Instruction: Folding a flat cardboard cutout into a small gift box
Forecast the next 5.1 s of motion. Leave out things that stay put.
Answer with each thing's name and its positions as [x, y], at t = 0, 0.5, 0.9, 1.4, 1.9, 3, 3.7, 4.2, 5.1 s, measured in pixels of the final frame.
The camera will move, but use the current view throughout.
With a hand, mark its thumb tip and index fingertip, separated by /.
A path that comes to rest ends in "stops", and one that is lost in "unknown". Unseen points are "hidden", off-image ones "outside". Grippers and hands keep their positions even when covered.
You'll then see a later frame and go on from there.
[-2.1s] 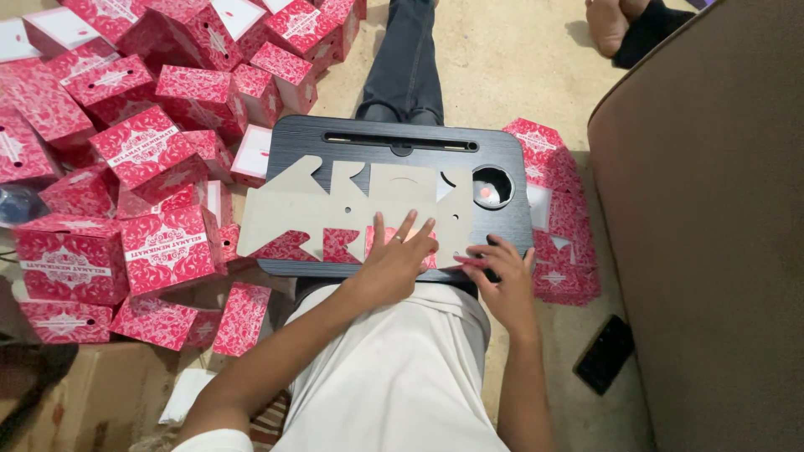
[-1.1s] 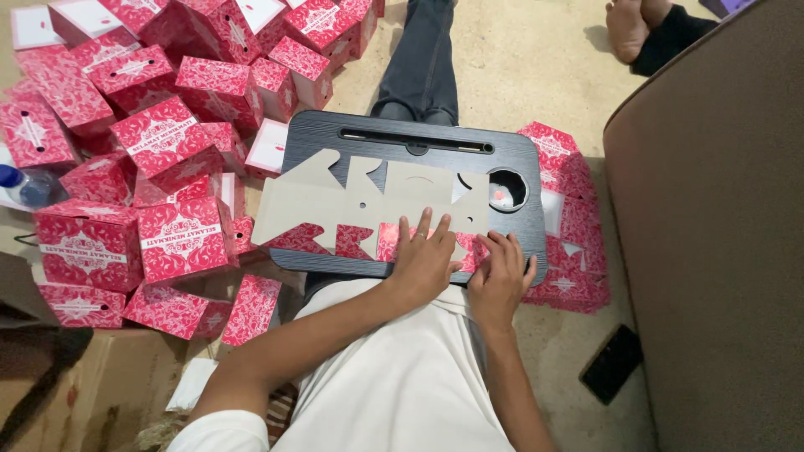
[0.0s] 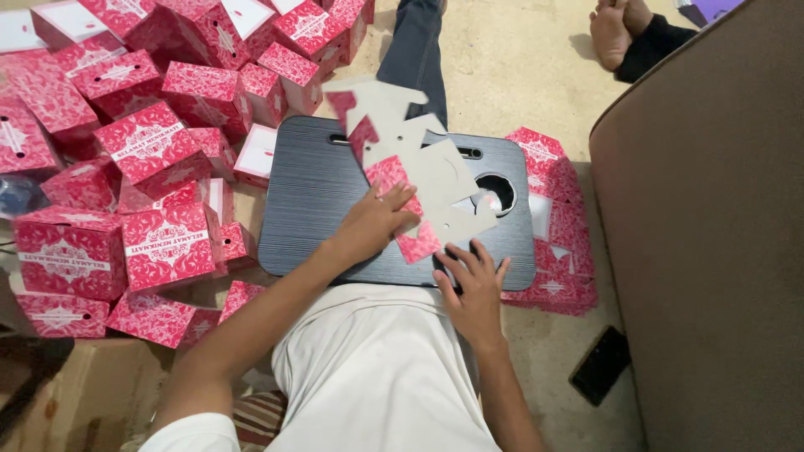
pink patterned cardboard gift box cutout: [408, 169] [415, 176] [440, 184] [434, 185] [443, 187] [443, 186] [455, 193] [452, 201] [457, 199]
left hand: [402, 229]/[416, 221] [391, 228]/[404, 210] [382, 244]/[406, 233] [404, 256]/[412, 236] [406, 265]/[414, 244] [412, 268]/[416, 249] [396, 254]/[400, 217] [380, 264]/[395, 223] [367, 269]/[411, 248]
right hand: [434, 274]/[435, 257] [440, 273]/[462, 246] [441, 274]/[454, 255] [453, 277]/[448, 274] [446, 275]/[440, 267] [420, 276]/[429, 300] [458, 291]/[455, 319] [457, 271]/[429, 299] [429, 230]/[441, 253]

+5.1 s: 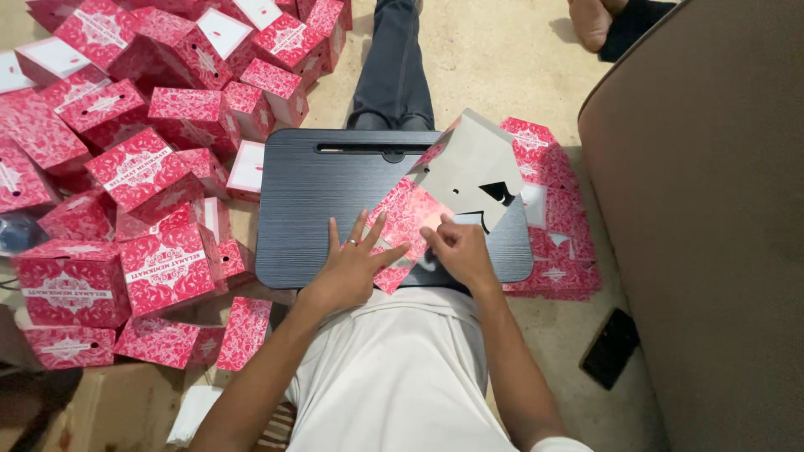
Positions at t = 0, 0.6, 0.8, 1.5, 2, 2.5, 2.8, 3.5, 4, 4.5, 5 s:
pink patterned cardboard gift box cutout: [446, 197] [436, 189] [440, 189] [423, 187] [424, 186] [431, 198] [407, 188] [405, 205] [412, 217] [407, 224] [406, 228]
left hand: [363, 274]/[406, 250] [399, 267]/[408, 234] [386, 266]/[406, 236] [361, 256]/[391, 208] [355, 250]/[396, 181] [358, 246]/[367, 225] [391, 237]/[392, 201] [387, 240]/[385, 213] [377, 266]/[390, 235] [428, 298]/[427, 269] [427, 290]/[429, 258]
right hand: [421, 230]/[435, 252] [401, 274]/[431, 217] [400, 278]/[439, 204] [409, 281]/[417, 227] [406, 281]/[430, 194] [389, 284]/[403, 252] [366, 273]/[374, 248] [408, 293]/[441, 238] [397, 293]/[417, 235] [425, 302]/[422, 238] [427, 297]/[442, 237]

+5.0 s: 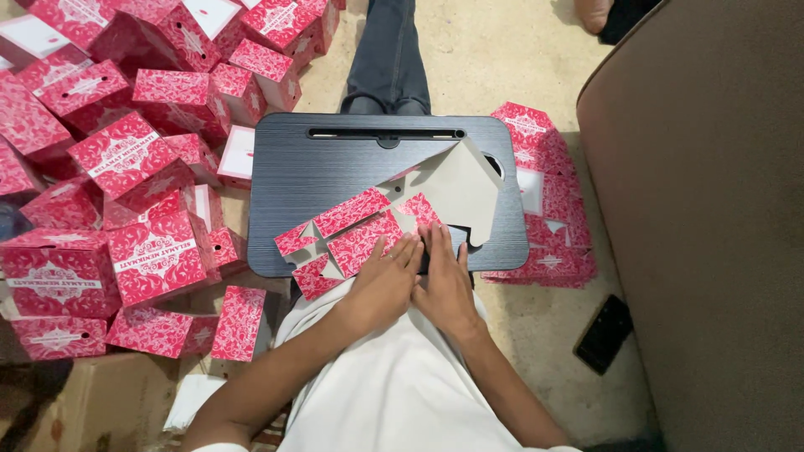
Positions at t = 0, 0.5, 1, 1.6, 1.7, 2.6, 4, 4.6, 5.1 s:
pink patterned cardboard gift box cutout: [397, 216] [395, 217] [380, 220] [373, 218] [372, 218] [372, 218] [341, 209] [341, 199] [336, 193]
left hand: [419, 279]/[421, 246] [418, 276]/[420, 244] [396, 255]/[398, 237] [404, 261]/[408, 239] [403, 256]/[402, 244] [418, 255]/[403, 244] [391, 243]/[409, 186] [420, 259]/[404, 231] [423, 268]/[400, 231]
right hand: [419, 285]/[433, 225] [417, 286]/[450, 223] [395, 314]/[399, 272] [406, 287]/[400, 268] [421, 289]/[417, 254] [426, 251]/[458, 209] [430, 268]/[441, 245] [433, 265]/[441, 242] [436, 235]/[446, 224]

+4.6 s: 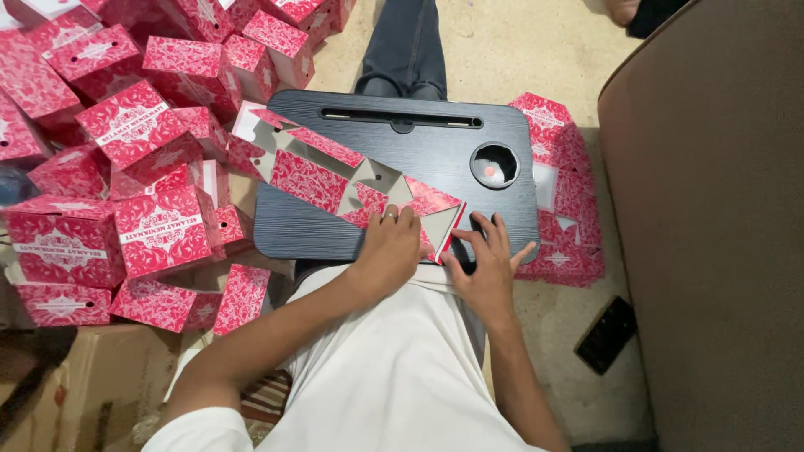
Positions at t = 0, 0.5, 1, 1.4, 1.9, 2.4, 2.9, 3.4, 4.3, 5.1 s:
pink patterned cardboard gift box cutout: [353, 185] [348, 178] [344, 180] [341, 182] [395, 176] [433, 176] [430, 189] [442, 193] [427, 184] [435, 191]
left hand: [430, 250]/[416, 221] [432, 259]/[411, 221] [436, 261]/[414, 223] [434, 261]/[411, 218] [430, 273]/[442, 246] [387, 204]/[350, 151] [389, 202]/[384, 181] [382, 201]/[379, 185] [412, 231]/[408, 228] [349, 208]/[348, 195]
right hand: [443, 257]/[452, 234] [448, 227]/[458, 217] [467, 196]/[467, 185] [445, 228]/[458, 204] [506, 186]/[528, 156] [461, 214]/[488, 182] [464, 214]/[466, 204] [464, 218]/[475, 212] [441, 231]/[429, 226] [440, 223]/[424, 207]

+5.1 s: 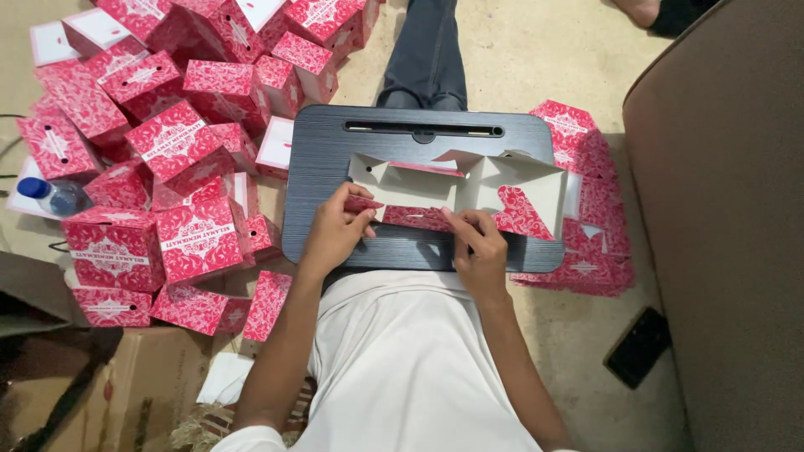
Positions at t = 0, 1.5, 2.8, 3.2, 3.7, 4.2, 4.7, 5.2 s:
pink patterned cardboard gift box cutout: [455, 196] [463, 202] [404, 169] [386, 159] [386, 176] [377, 205] [381, 227] [381, 231]
left hand: [370, 213]/[370, 200] [400, 226]/[404, 225] [425, 257]/[433, 247] [409, 203]/[431, 191] [421, 194]/[417, 195] [425, 220]/[426, 215] [419, 243]/[416, 234] [421, 251]/[425, 235]
right hand: [460, 227]/[444, 211] [450, 234]/[426, 228] [434, 232]/[441, 198] [433, 214]/[452, 184] [464, 203]/[469, 198] [453, 213]/[457, 208] [448, 228]/[476, 228] [441, 232]/[464, 237]

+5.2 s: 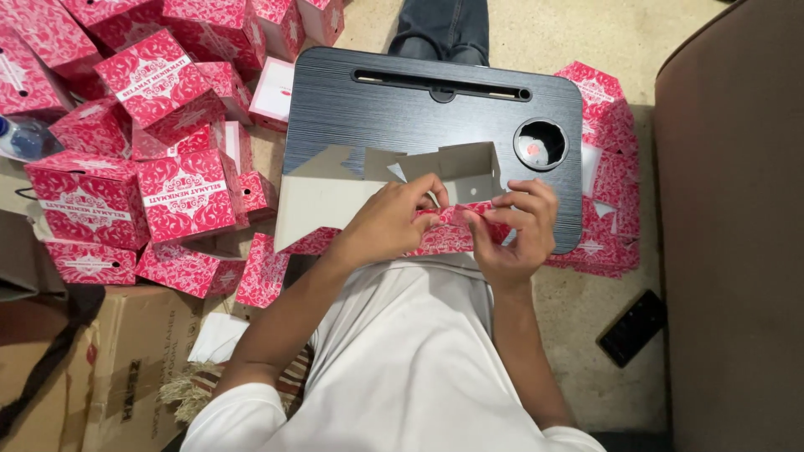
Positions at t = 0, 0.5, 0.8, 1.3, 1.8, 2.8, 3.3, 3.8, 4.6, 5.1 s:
pink patterned cardboard gift box cutout: [396, 201] [378, 223] [363, 200] [419, 163] [394, 169] [426, 156] [482, 139] [449, 133] [416, 146] [416, 146]
left hand: [436, 224]/[442, 207] [436, 232]/[437, 207] [445, 205]/[437, 191] [405, 187]/[368, 117] [427, 197]/[411, 152] [446, 212]/[450, 184] [454, 228]/[459, 182] [372, 154]/[365, 163] [407, 207]/[417, 191] [403, 198]/[419, 183]
right hand: [464, 207]/[488, 214] [467, 212]/[481, 214] [454, 220]/[469, 221] [494, 207]/[505, 212] [480, 215]/[507, 194] [466, 220]/[480, 202] [457, 205]/[471, 194] [538, 149]/[547, 132] [438, 214]/[433, 182] [415, 219]/[425, 195]

